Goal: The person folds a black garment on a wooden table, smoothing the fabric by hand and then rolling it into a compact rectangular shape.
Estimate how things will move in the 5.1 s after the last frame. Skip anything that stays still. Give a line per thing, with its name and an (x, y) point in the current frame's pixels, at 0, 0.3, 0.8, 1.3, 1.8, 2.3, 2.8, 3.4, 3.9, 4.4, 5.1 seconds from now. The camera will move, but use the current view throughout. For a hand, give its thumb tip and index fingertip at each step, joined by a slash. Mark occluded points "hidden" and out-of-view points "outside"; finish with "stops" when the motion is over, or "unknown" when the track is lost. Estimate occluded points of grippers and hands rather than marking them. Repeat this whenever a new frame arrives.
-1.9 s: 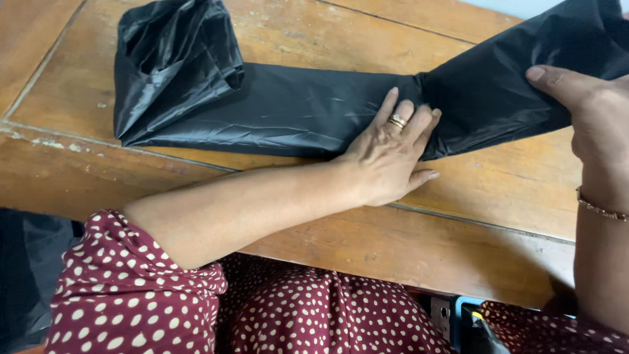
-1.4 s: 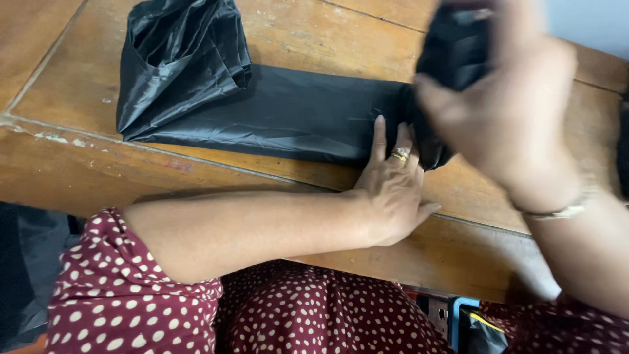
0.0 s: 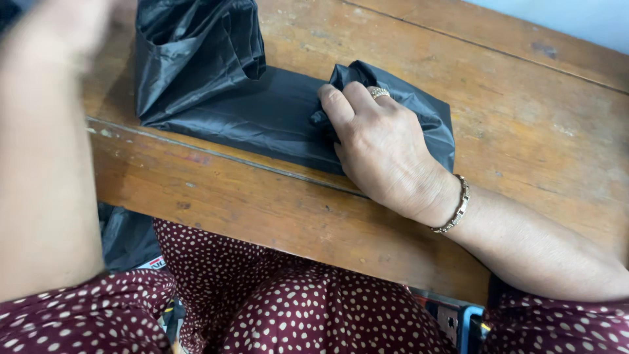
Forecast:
black garment: (290, 118) (302, 126) (316, 163) (310, 176) (327, 177) (329, 184) (324, 187) (358, 185) (369, 191) (372, 198) (370, 203)
left hand: outside/(100, 22) (234, 26)/(227, 54) (286, 131)/(210, 159) (406, 50)/(360, 83) (393, 102)/(369, 111) (403, 82)/(397, 107) (392, 135)/(388, 126) (384, 105)/(353, 74) (404, 107)/(373, 81) (408, 142)/(437, 117) (402, 155)/(444, 134)
right hand: (352, 137)/(329, 97) (335, 149)/(323, 110) (357, 142)/(348, 144) (372, 172)/(324, 156) (436, 172)/(451, 91) (423, 171)/(420, 137) (378, 229)/(411, 144) (427, 158)/(407, 119) (402, 192)/(391, 161) (418, 209)/(404, 171) (387, 328)/(381, 303)

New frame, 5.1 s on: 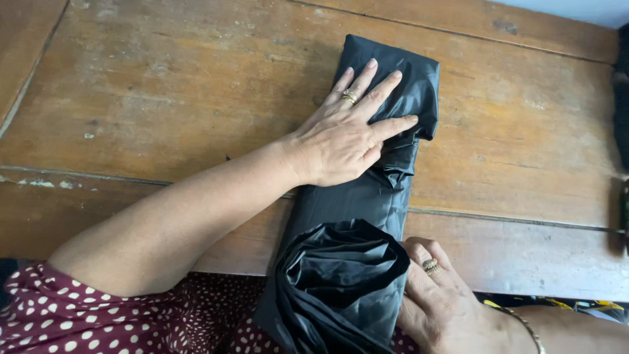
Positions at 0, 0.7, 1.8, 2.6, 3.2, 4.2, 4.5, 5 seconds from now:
black garment: (354, 202) (359, 212) (339, 170) (357, 130) (368, 134) (364, 131) (364, 129) (369, 138)
left hand: (380, 150)/(417, 124) (400, 209)/(421, 116) (383, 151)/(388, 74) (380, 120)/(372, 65) (390, 84)/(371, 88) (353, 100)/(351, 71) (346, 98)/(351, 68) (357, 107)/(354, 93)
right hand: (383, 324)/(376, 299) (369, 349)/(366, 305) (374, 242)/(376, 230) (395, 179)/(396, 161) (399, 189)/(409, 157) (385, 159)/(369, 108) (400, 113)/(388, 77) (412, 107)/(379, 82)

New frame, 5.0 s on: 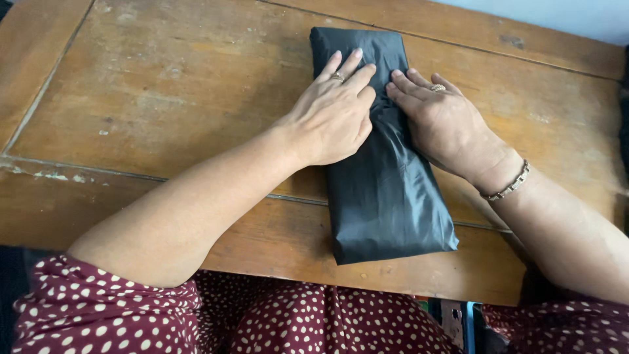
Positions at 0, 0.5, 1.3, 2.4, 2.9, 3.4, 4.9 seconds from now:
left hand: (368, 118)/(365, 104) (359, 114)/(373, 102) (376, 112)/(359, 99) (369, 113)/(357, 99) (368, 111)/(359, 96) (365, 97)/(359, 91) (352, 100)/(367, 105)
right hand: (422, 119)/(390, 94) (423, 111)/(402, 87) (396, 124)/(397, 102) (397, 128)/(408, 107) (397, 117)/(445, 122) (398, 107)/(397, 100) (439, 206)/(460, 185)

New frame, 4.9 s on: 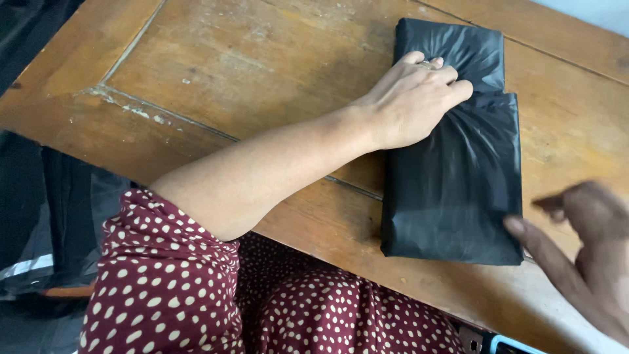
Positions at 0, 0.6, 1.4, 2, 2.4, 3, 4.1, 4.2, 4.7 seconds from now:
black garment: (452, 143) (448, 143) (456, 142) (455, 155) (454, 150) (459, 156) (441, 193) (428, 212) (421, 213)
left hand: (433, 97)/(449, 106) (425, 100)/(449, 102) (432, 98)/(450, 101) (466, 127)/(457, 81) (454, 122)/(462, 66) (460, 126)/(453, 79) (453, 157)/(455, 132) (434, 182)/(427, 158) (433, 180)/(428, 161)
right hand: (512, 230)/(541, 213) (500, 275)/(496, 285) (525, 295)/(526, 197) (469, 208)/(463, 133) (498, 107)/(480, 78) (453, 45)/(473, 3) (467, 329)/(463, 281) outside/(519, 294) (473, 261)/(441, 237)

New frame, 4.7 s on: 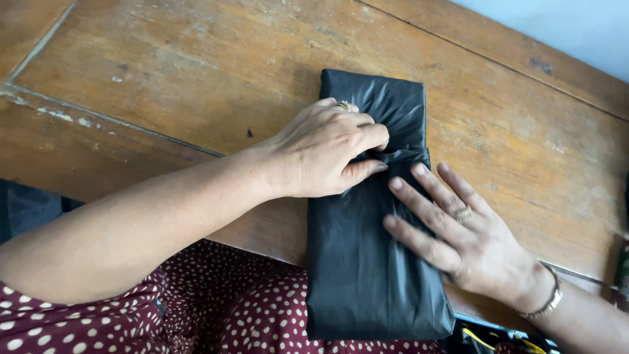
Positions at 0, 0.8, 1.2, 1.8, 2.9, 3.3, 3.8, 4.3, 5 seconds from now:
black garment: (374, 205) (375, 202) (376, 202) (382, 204) (393, 210) (393, 210) (391, 207) (429, 157) (433, 130)
left hand: (383, 173)/(377, 155) (303, 218)/(354, 194) (307, 272)/(348, 206) (334, 233)/(360, 204) (352, 264)/(369, 220) (359, 267)/(373, 213) (359, 262)/(366, 211) (393, 200)/(360, 180) (379, 154)/(350, 159)
right hand: (420, 244)/(391, 225) (402, 266)/(378, 221) (409, 265)/(378, 219) (423, 260)/(386, 210) (430, 277)/(406, 226) (427, 268)/(405, 226) (434, 341)/(449, 282) (485, 198)/(501, 150) (458, 165)/(495, 88)

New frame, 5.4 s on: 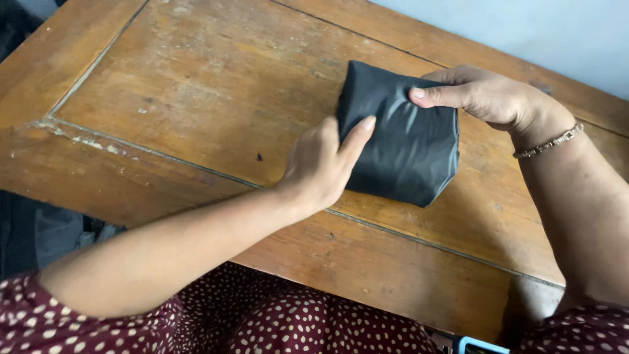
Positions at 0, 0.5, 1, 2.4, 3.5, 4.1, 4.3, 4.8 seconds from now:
black garment: (401, 135) (405, 133) (424, 176) (390, 200) (394, 205) (397, 191) (387, 183) (390, 189)
left hand: (369, 127)/(343, 155) (378, 134)/(343, 143) (405, 217)/(373, 151) (394, 295)/(407, 219) (383, 284)/(410, 213) (354, 266)/(396, 194) (347, 262)/(354, 156) (387, 238)/(354, 180)
right hand: (413, 103)/(399, 116) (416, 123)/(404, 128) (453, 217)/(434, 140) (418, 293)/(412, 266) (380, 194)/(372, 130) (405, 219)/(390, 162) (404, 213)/(392, 148) (404, 223)/(400, 155)

